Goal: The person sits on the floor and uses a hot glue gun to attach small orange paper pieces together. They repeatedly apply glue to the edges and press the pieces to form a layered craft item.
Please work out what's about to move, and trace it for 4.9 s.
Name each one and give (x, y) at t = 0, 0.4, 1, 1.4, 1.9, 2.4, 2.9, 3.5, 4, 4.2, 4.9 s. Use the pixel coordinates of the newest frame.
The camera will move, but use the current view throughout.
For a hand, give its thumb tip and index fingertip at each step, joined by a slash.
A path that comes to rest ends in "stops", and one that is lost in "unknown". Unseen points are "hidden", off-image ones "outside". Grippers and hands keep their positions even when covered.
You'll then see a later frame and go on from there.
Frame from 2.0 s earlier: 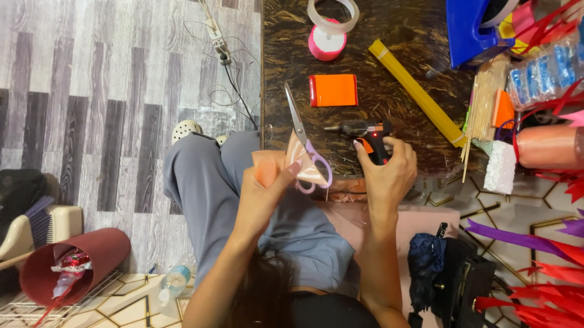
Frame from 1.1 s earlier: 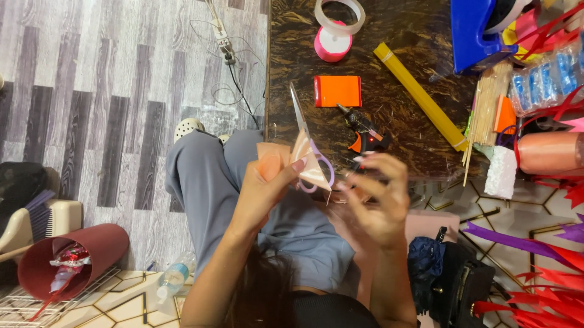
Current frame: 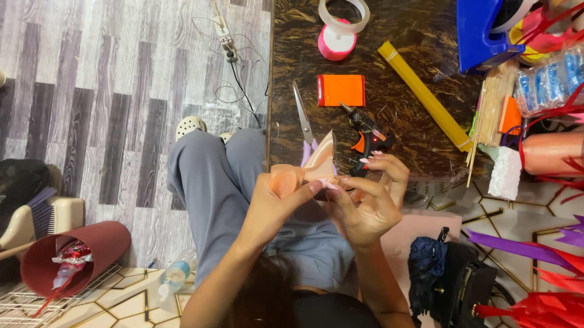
folded peach ribbon petal: (321, 162) (324, 165) (330, 173) (333, 171) (333, 172) (321, 171) (321, 182) (317, 189) (317, 190) (316, 190) (314, 186)
stack of peach ribbon pieces: (285, 179) (286, 184) (290, 185) (292, 189) (293, 191) (283, 175) (284, 178) (284, 178) (281, 181) stops
left hand: (321, 185)/(303, 196) (325, 189)/(319, 194) (319, 199)/(320, 192) (328, 195)/(322, 193) (327, 196)/(324, 196) (320, 179)/(321, 173) (317, 181)/(320, 176) (318, 181)/(321, 179) (316, 179)/(318, 180) stops
right hand: (328, 187)/(343, 179) (327, 185)/(337, 171) (328, 190)/(333, 179) (333, 190)/(335, 182) (333, 183)/(333, 178) (319, 185)/(324, 183) (330, 174)/(328, 166) (330, 176)/(329, 164) (331, 182)/(328, 174) (330, 182)/(326, 175) (336, 178)/(330, 165)

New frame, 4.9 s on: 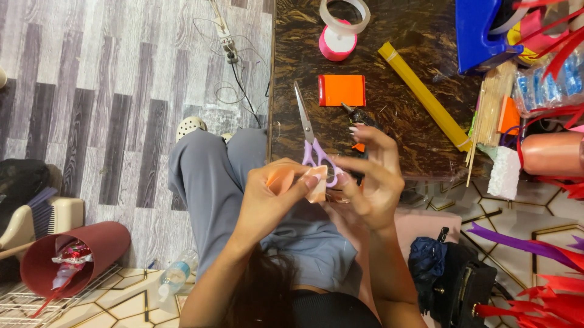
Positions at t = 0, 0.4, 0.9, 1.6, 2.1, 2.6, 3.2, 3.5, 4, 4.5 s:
folded peach ribbon petal: (317, 183) (316, 184) (318, 188) (290, 174) (328, 197) (341, 199) (383, 196) hidden hidden hidden
stack of peach ribbon pieces: (280, 179) (284, 181) (277, 174) (241, 167) (289, 192) (294, 187) (259, 165) (255, 159) (285, 168) (272, 164)
left hand: (317, 180)/(317, 177) (317, 180)/(319, 174) (318, 172)/(318, 169) (284, 156)/(282, 154) (328, 188)/(330, 178) (334, 189)/(336, 177) (293, 155)/(290, 144) (287, 152)/(285, 135) (295, 160)/(307, 147) (294, 159)/(289, 145)
right hand: (339, 175)/(332, 162) (323, 178)/(323, 175) (332, 177)/(326, 179) (419, 165)/(402, 185) (326, 190)/(328, 187) (346, 186)/(345, 192) (390, 194)/(391, 184) (387, 197)/(386, 188) (341, 193)/(348, 184) (313, 172)/(313, 179)

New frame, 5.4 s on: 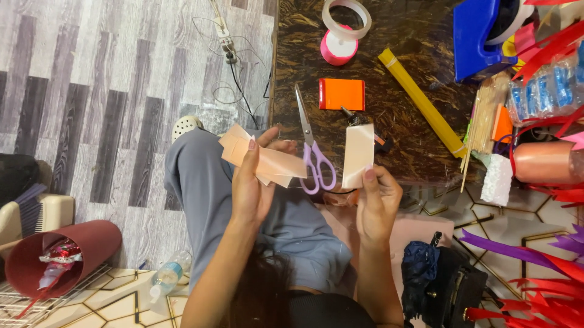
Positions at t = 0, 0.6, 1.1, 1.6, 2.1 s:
black and orange hot glue gun: (375, 138) (375, 138) (375, 138) (370, 140) (387, 151)
stack of peach ribbon pieces: (258, 158) (251, 154) (270, 164) (259, 161) (261, 168)
flat peach ribbon strip: (359, 155) (292, 165) (303, 166) (293, 159) (292, 159)
left hand: (252, 141)/(274, 129) (275, 148)/(279, 138) (299, 155)/(298, 151) (294, 151)/(285, 145) (287, 150)/(285, 154)
right hand: (370, 171)/(361, 180) (301, 177)/(298, 184) (311, 175)/(308, 182) (347, 162)/(377, 164) (378, 172)/(388, 154)

